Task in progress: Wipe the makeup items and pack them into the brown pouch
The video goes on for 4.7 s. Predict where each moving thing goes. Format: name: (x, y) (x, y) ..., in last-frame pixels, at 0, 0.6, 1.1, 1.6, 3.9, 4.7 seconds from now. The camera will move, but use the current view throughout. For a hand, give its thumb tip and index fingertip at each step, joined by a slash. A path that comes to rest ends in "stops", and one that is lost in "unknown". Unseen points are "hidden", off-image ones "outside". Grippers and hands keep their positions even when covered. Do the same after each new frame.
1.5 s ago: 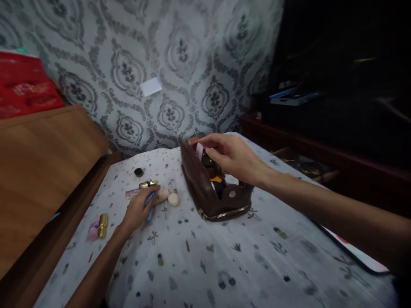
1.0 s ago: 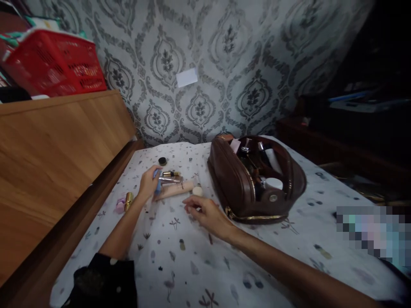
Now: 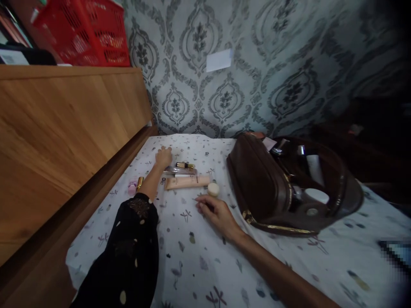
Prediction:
blue wiping cloth: hidden (189, 197) (215, 217) (201, 214) (208, 221) (208, 226)
small round jar with black lid: hidden (195, 191) (225, 215) (216, 209) (219, 203) (219, 207)
left hand: (171, 155)/(171, 151) (194, 194)/(198, 180) (230, 210)/(225, 211) (215, 192)/(210, 198) (210, 193)/(214, 193) (216, 194)/(221, 204)
right hand: (200, 204)/(195, 203) (200, 210)/(199, 188) (210, 222)/(207, 206) (217, 226)/(212, 206) (214, 213)/(218, 196) (212, 214)/(215, 198)

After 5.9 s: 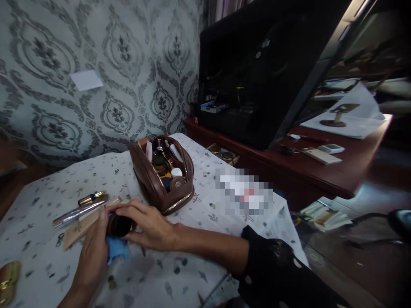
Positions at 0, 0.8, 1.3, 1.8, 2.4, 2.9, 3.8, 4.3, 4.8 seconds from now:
blue wiping cloth: (116, 249) (138, 165) hidden hidden (95, 213) (107, 227) (89, 206) (81, 197) (106, 227)
small round jar with black lid: (120, 225) (160, 147) (161, 164) hidden hidden (160, 161) stops
small black and gold bottle: (92, 198) (92, 198) (92, 198) (92, 198) (92, 198) (92, 198) (98, 195) (90, 191) (117, 205)
left hand: (106, 208)/(122, 206) (148, 159)/(153, 157) (147, 176)/(155, 168) (146, 179)/(155, 167) (104, 208)/(106, 200) (111, 224)/(116, 217) (89, 199)/(90, 199) (86, 195)/(84, 195) (116, 212)/(116, 208)
right hand: (117, 238)/(111, 217) (160, 156)/(156, 140) (168, 165)/(163, 161) (168, 167)/(162, 166) (146, 174)/(151, 179) (111, 240)/(111, 244) (122, 216)/(121, 214) (125, 219)/(119, 217) (117, 221)/(111, 208)

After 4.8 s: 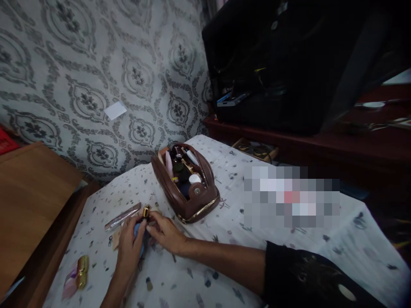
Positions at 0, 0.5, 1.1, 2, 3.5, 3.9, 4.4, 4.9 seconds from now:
blue wiping cloth: (138, 234) (134, 226) (136, 239) (133, 246) (131, 248) (133, 250) (134, 252) (137, 254)
small black and gold bottle: (145, 214) (151, 216) (150, 239) (150, 230) (147, 235) (142, 234) (136, 239) (135, 232)
left hand: (145, 220)/(146, 216) (123, 212)/(131, 209) (141, 223)/(141, 236) (140, 233)/(144, 223) (133, 232)/(140, 233) (130, 229)/(138, 223) (133, 233)/(142, 231) (131, 235)/(146, 224)
right hand: (146, 228)/(141, 217) (147, 230)/(147, 224) (143, 244)/(149, 243) (149, 235)/(153, 233) (149, 241)/(152, 234) (143, 239)/(148, 239) (137, 253)/(148, 244) (137, 248)/(145, 245)

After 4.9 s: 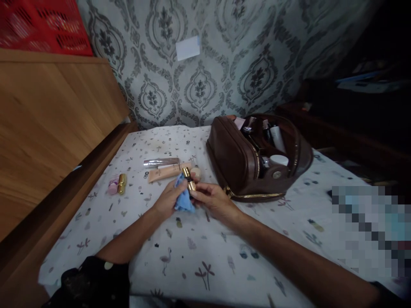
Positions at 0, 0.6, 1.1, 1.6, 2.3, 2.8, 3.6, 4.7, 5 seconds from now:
blue wiping cloth: (184, 197) (186, 202) (178, 202) (169, 185) (247, 149) (239, 154) (235, 157) (126, 177) (146, 177)
small black and gold bottle: (189, 179) (192, 196) (190, 196) (192, 183) (322, 117) (249, 123) (253, 133) hidden hidden
left hand: (187, 178)/(195, 178) (197, 186)/(189, 197) (187, 177)/(190, 186) (178, 163)/(177, 171) (256, 146)/(260, 142) (246, 150)/(250, 145) (241, 156)/(249, 143) (127, 173)/(126, 174) (144, 179)/(145, 177)
right hand: (188, 192)/(188, 194) (193, 185)/(194, 186) (197, 184)/(193, 183) (200, 188)/(197, 184) (343, 100)/(339, 100) (249, 125)/(245, 126) (257, 122)/(255, 129) (189, 194)/(188, 196) (189, 197)/(189, 198)

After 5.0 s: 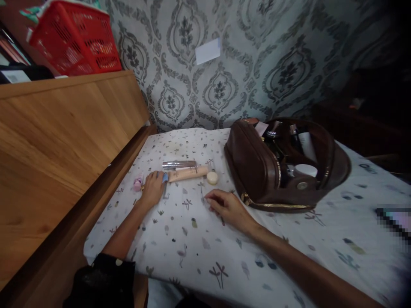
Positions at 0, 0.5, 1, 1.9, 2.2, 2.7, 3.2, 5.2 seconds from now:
blue wiping cloth: (165, 178) (172, 180) (180, 184) (197, 193) (200, 201) (202, 191) (198, 195) (200, 198)
shiny gold lipstick tube: (144, 183) (175, 199) (208, 188) (215, 194) (215, 196) (216, 197) (219, 196) (209, 193)
left hand: (163, 179)/(164, 178) (176, 175)/(174, 172) unknown
right hand: (206, 200)/(205, 202) (205, 202)/(204, 201) (208, 198)/(210, 191) (210, 200)/(209, 187) (207, 204)/(204, 197) (212, 201)/(217, 201) (211, 197)/(216, 201) (205, 204)/(214, 209)

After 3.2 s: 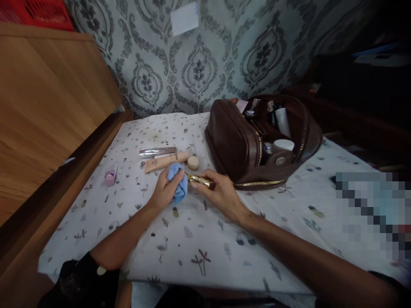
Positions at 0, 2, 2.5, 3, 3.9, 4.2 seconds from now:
blue wiping cloth: (178, 181) (180, 185) (189, 190) (198, 184) (264, 170) (266, 170)
shiny gold lipstick tube: (200, 181) (192, 179) (200, 171) (286, 173) (279, 95) (286, 92)
left hand: (185, 169)/(180, 178) (187, 173)/(181, 175) (196, 180)/(187, 173) (203, 164)/(201, 164) (243, 169)/(276, 148) (246, 169)/(278, 146)
right hand: (192, 182)/(197, 186) (185, 190)/(196, 194) (194, 183)/(197, 175) (287, 178)/(280, 171) (280, 83)/(278, 81) (283, 86)/(284, 86)

